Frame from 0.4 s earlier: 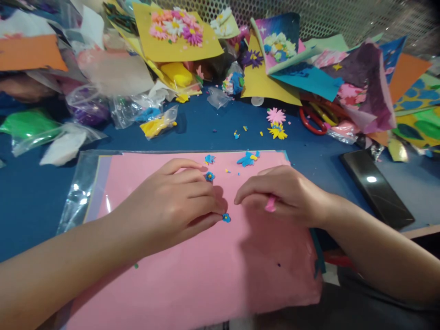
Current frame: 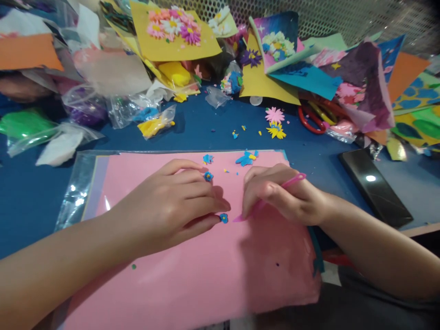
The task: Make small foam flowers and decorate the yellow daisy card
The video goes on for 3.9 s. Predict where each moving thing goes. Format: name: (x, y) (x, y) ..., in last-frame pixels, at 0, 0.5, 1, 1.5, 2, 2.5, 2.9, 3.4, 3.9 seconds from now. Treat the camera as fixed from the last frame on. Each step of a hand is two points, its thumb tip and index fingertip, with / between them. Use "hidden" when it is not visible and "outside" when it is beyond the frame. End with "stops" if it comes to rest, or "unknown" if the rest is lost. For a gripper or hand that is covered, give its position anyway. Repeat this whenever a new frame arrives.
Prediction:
pink sculpting tool: (269, 197) (259, 195) (257, 199) (257, 198) (256, 197) (257, 197) (267, 188) (273, 210) (261, 205)
small blue flower with yellow center: (223, 218) (225, 219) (225, 219) (225, 220) (225, 220) (225, 220) (225, 219) (226, 219) (226, 227)
right hand: (257, 187)/(251, 224) (233, 188)/(237, 217) (231, 193)/(237, 218) (230, 191)/(237, 218) (229, 192)/(238, 218) (230, 191)/(238, 218) (247, 175)/(246, 210) (246, 205)/(242, 214) (237, 209)/(237, 212)

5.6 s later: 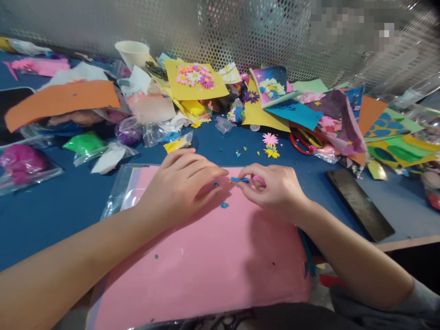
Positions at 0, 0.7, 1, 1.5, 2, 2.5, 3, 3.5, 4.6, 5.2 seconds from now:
pink sculpting tool: (258, 182) (254, 203) (260, 200) (263, 193) (263, 190) (266, 185) (265, 191) (273, 197) (266, 201) (254, 204)
blue clay lump with yellow bit: (239, 180) (231, 196) (234, 194) (234, 193) (235, 192) (238, 187) (248, 168) stops
small strip of blue clay: hidden hidden hidden hidden hidden (217, 177) (222, 184) stops
tiny blue clay bead: hidden hidden hidden hidden hidden hidden hidden (237, 192) (238, 204) (236, 205)
left hand: (223, 185)/(224, 176) (232, 199)/(228, 194) (230, 197)/(229, 193) (230, 193)/(227, 194) (227, 188)/(225, 189) (224, 177)/(224, 184) (228, 184)/(229, 193) (228, 187)/(229, 192) (226, 185)/(229, 189) (224, 186)/(226, 189)
right hand: (241, 179)/(240, 176) (238, 196)/(231, 196) (239, 195)/(233, 196) (238, 198)/(234, 196) (237, 197)/(234, 195) (240, 190)/(237, 188) (235, 186)/(236, 179) (239, 191)/(236, 195) (233, 205)/(234, 204) (238, 204)/(233, 204)

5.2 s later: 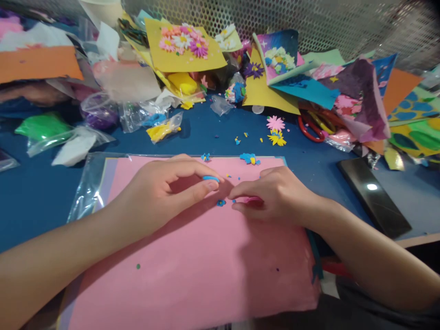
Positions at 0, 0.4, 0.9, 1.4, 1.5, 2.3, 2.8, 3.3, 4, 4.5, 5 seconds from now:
pink sculpting tool: (254, 200) (274, 195) (272, 191) (269, 186) (269, 185) (272, 184) (273, 181) (274, 200) (283, 173) (252, 190) (268, 180)
small strip of blue clay: (211, 179) (219, 192) (224, 194) (226, 196) (227, 195) (226, 191) (223, 194) (224, 196) (207, 190) (215, 201) (213, 199)
tiny blue clay bead: (234, 202) hidden hidden hidden hidden hidden hidden hidden (241, 197) stops
left hand: (218, 182)/(221, 184) (225, 193)/(229, 198) (225, 197)/(224, 193) (226, 199)/(223, 204) (225, 196)/(225, 201) (223, 191)/(225, 201) (226, 194)/(227, 192) (223, 191)/(224, 198) (223, 195)/(210, 187) (231, 202)/(219, 198) (219, 182)/(220, 186)
right hand: (236, 201)/(230, 199) (232, 194)/(229, 192) (228, 198)/(229, 196) (230, 200)/(230, 201) (230, 199)/(231, 202) (226, 196)/(225, 192) (223, 195)/(226, 195) (227, 197)/(220, 195) (244, 176)/(249, 191) (213, 210)/(237, 206) (226, 197)/(243, 198)

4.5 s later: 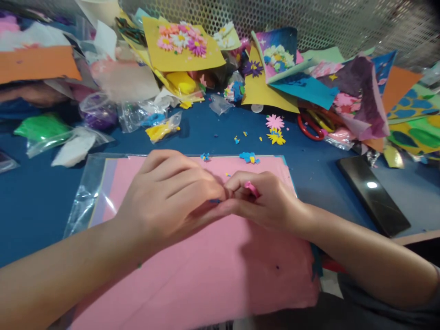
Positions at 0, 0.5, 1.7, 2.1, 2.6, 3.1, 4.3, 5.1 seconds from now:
pink sculpting tool: (252, 189) (266, 179) (268, 186) (269, 188) (264, 190) (266, 190) (310, 171) (267, 177)
left hand: (230, 202)/(219, 197) (218, 182)/(220, 185) (221, 193)/(223, 196) (217, 192)/(225, 193) (212, 190)/(226, 192) (218, 191)/(227, 192) (223, 201)/(233, 201) (224, 202)/(233, 200)
right hand: (213, 209)/(237, 205) (225, 197)/(243, 198) (246, 192)/(249, 195) (252, 187)/(243, 192) (249, 192)/(241, 195) (244, 188)/(245, 193) (311, 148)/(264, 185) (250, 187)/(243, 193)

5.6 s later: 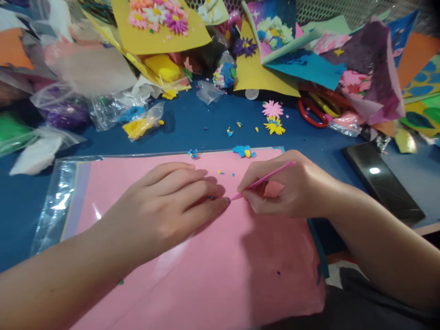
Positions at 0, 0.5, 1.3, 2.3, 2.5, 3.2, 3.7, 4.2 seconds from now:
pink sculpting tool: (264, 180) (269, 181) (269, 181) (272, 189) (273, 190) (272, 189) (269, 186) (269, 187)
left hand: (214, 205)/(227, 201) (216, 207)/(227, 203) (212, 208)/(227, 205) (213, 209)/(227, 204) (213, 208)/(227, 202) (210, 207)/(226, 204) (209, 207)/(228, 205) (206, 208)/(227, 206)
right hand: (250, 192)/(245, 199) (255, 193)/(254, 205) (254, 192)/(255, 204) (257, 195)/(254, 207) (256, 194)/(255, 207) (255, 192)/(253, 205) (255, 191)/(249, 202) (254, 192)/(248, 201)

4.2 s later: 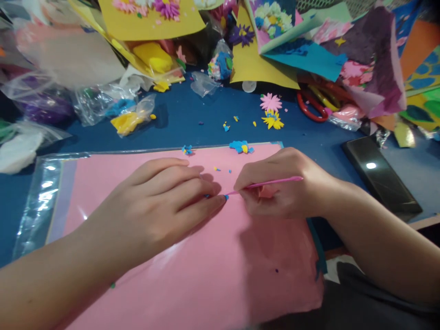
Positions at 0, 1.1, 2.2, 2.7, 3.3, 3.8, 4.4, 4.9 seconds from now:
pink sculpting tool: (266, 183) (267, 186) (267, 190) (268, 191) (268, 184) (267, 186) (269, 190) (271, 194)
left hand: (200, 206)/(223, 204) (205, 208)/(223, 202) (208, 213)/(225, 202) (210, 211)/(226, 200) (209, 205)/(225, 200) (207, 204)/(221, 204) (206, 204)/(223, 205) (203, 203)/(221, 206)
right hand: (251, 189)/(245, 199) (250, 189)/(247, 200) (251, 189)/(251, 201) (251, 190)/(251, 201) (252, 191)/(247, 202) (251, 191)/(247, 202) (249, 193)/(250, 204) (250, 195)/(255, 207)

